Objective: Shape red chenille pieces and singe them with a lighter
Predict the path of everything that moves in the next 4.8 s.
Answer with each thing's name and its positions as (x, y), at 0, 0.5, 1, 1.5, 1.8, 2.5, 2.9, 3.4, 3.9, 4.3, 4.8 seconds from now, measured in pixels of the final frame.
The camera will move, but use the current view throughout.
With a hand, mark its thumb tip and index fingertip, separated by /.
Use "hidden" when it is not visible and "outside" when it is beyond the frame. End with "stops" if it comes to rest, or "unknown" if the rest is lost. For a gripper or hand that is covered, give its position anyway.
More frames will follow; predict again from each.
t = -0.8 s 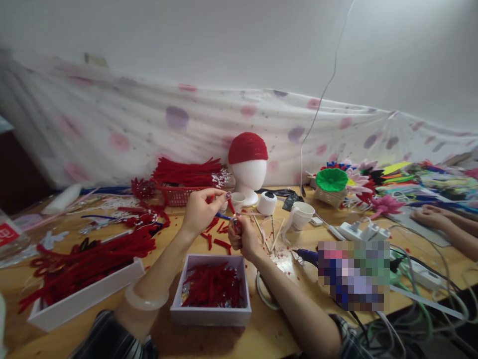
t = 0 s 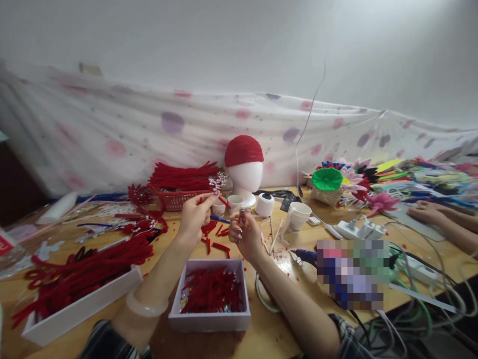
red lighter: (242, 219) (249, 217) (245, 215) (239, 225) (235, 229) (242, 222) (245, 217) (238, 223) (242, 223) (234, 227) (234, 226)
short red chenille piece: (224, 201) (236, 211) (232, 212) (228, 206) (228, 207) (227, 206) hidden hidden hidden hidden hidden
short red chenille piece: hidden hidden hidden hidden hidden hidden hidden (216, 225) (220, 211) (225, 213) (224, 212)
left hand: (220, 193)/(215, 199) (234, 209)/(227, 216) (238, 220)/(233, 218) (233, 209)/(226, 207) (232, 209)/(226, 207) (230, 209)/(223, 207) (220, 256)/(224, 249) (229, 238)/(227, 231) (223, 202)/(215, 206) (228, 201)/(222, 206) (226, 200)/(221, 205)
right hand: (238, 212)/(232, 219) (234, 213)/(234, 214) (231, 219)/(234, 223) (235, 214)/(239, 232) (231, 218)/(235, 234) (239, 209)/(240, 230) (245, 202)/(242, 225) (220, 224)/(221, 228) (238, 208)/(236, 230) (230, 217)/(234, 235) (229, 217)/(234, 236)

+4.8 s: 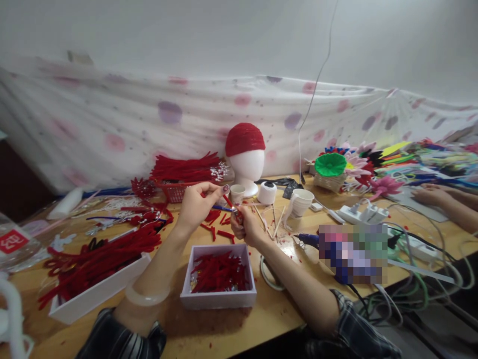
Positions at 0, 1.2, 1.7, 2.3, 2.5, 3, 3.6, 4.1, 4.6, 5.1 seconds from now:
red lighter: (238, 214) (248, 207) (251, 204) (241, 215) (241, 214) (237, 217) (247, 209) (248, 203) (240, 212) (250, 204)
short red chenille piece: (228, 200) (236, 203) (237, 197) (228, 193) (229, 193) (229, 193) (226, 193) hidden hidden hidden
short red chenille piece: hidden hidden hidden hidden hidden hidden hidden hidden (221, 222) (223, 205)
left hand: (229, 189)/(224, 194) (231, 199)/(231, 205) (236, 205)/(233, 205) (237, 197)/(228, 198) (240, 198)/(231, 198) (240, 197)/(231, 197) (236, 197)/(229, 200) (232, 193)/(232, 214) (230, 192)/(231, 211) (230, 208)/(225, 208)
right hand: (233, 206)/(238, 224) (233, 204)/(239, 211) (236, 202)/(239, 209) (237, 202)/(240, 222) (236, 206)/(240, 220) (233, 206)/(237, 223) (247, 197)/(245, 215) (244, 194)/(239, 212) (221, 218)/(223, 222) (234, 206)/(235, 208)

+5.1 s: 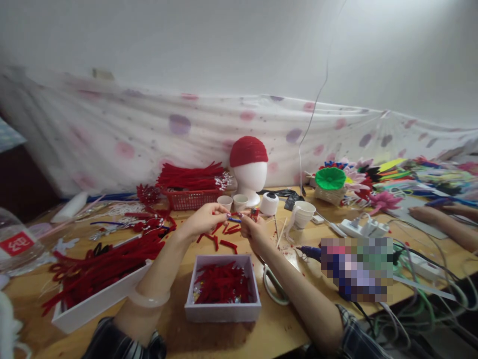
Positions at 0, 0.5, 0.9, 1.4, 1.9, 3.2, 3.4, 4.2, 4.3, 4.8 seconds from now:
red lighter: (254, 214) (245, 225) (241, 228) (243, 226) (244, 225) (257, 215) (251, 218) (244, 223) (242, 225) (250, 221)
short red chenille piece: (228, 214) (227, 208) (236, 211) (234, 210) (233, 207) (238, 204) (224, 200) (236, 205) stops
left hand: (235, 218)/(230, 217) (233, 196)/(229, 201) (242, 201)/(236, 201) (239, 200)/(234, 201) (236, 198)/(232, 200) (242, 209)/(239, 207) (236, 201)/(227, 206) (243, 205)/(238, 205) stops
right hand: (239, 215)/(239, 218) (241, 215)/(244, 233) (237, 220)/(242, 235) (237, 219)/(241, 233) (241, 212)/(242, 232) (243, 211)/(246, 218) (251, 206)/(245, 223) (240, 216)/(242, 229) (240, 215)/(243, 229) (248, 209)/(247, 226)

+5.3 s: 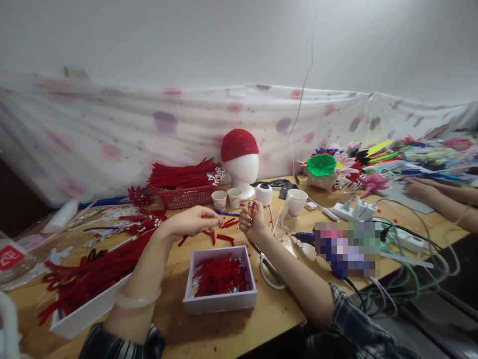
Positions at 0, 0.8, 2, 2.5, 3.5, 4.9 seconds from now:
red lighter: (251, 209) (237, 219) (235, 220) (237, 219) (250, 207) (236, 219)
short red chenille piece: hidden (218, 213) (225, 205) (224, 204) (236, 201) (228, 201)
left hand: (227, 226)/(226, 226) (202, 182)/(199, 186) (225, 194)/(220, 191) (224, 194)/(219, 191) (233, 208)/(232, 203) (234, 200)/(229, 198)
right hand: (252, 199)/(250, 213) (220, 222)/(223, 228) (231, 211)/(236, 227) (232, 208)/(237, 227) (234, 207)/(234, 213) (232, 207)/(236, 226)

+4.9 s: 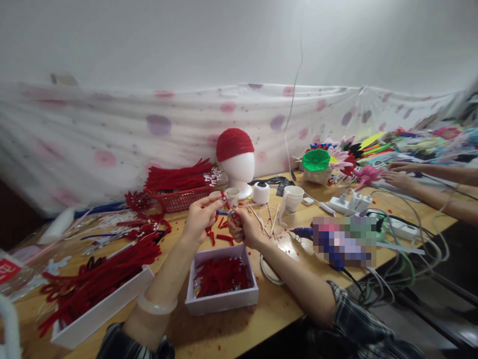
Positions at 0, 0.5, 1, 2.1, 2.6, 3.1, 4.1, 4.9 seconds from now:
red lighter: (235, 218) (244, 210) (248, 208) (240, 213) (239, 217) (234, 220) (241, 214) (245, 211)
short red chenille piece: hidden hidden hidden (215, 208) (220, 207) (225, 207) (220, 202) (219, 199)
left hand: (231, 200)/(226, 198) (229, 198)/(224, 197) (232, 222)/(232, 220) (209, 190)/(211, 197) (221, 198)/(211, 209) (221, 197)/(215, 210) (218, 194)/(212, 208) (218, 189)/(214, 204)
right hand: (230, 206)/(235, 225) (245, 194)/(243, 216) (253, 190)/(244, 212) (223, 217)/(223, 221) (234, 204)/(239, 223) (230, 209)/(237, 227) (239, 202)/(242, 221) (243, 199)/(239, 218)

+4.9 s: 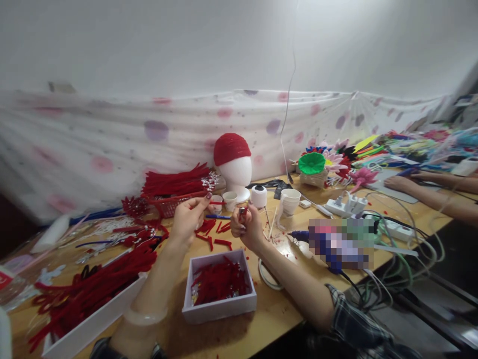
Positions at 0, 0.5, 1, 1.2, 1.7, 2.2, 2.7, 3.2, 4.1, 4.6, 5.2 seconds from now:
red lighter: (243, 215) (245, 210) (240, 214) (237, 217) (238, 220) (232, 226) (232, 224) stops
short red chenille piece: (217, 203) (231, 205) (228, 217) (226, 216) (215, 208) (224, 211) (222, 209) (221, 209) hidden hidden hidden
short red chenille piece: hidden hidden hidden hidden hidden hidden hidden hidden (214, 222) (214, 221) (218, 213)
left hand: (215, 194)/(211, 208) (226, 205)/(219, 205) (234, 217)/(230, 218) (235, 218)/(229, 216) (216, 199)/(211, 201) (224, 202)/(218, 204) (224, 201)/(217, 205) (223, 200)/(217, 203) (219, 197)/(224, 200) (215, 193)/(217, 197) (221, 206)/(217, 209)
right hand: (241, 203)/(237, 222) (232, 208)/(229, 209) (223, 220)/(231, 224) (221, 226)/(227, 226) (234, 206)/(236, 226) (227, 216)/(233, 231) (228, 215)/(233, 231) (226, 212)/(234, 231) (218, 226)/(218, 230) (219, 226)/(218, 230) (230, 213)/(228, 227)

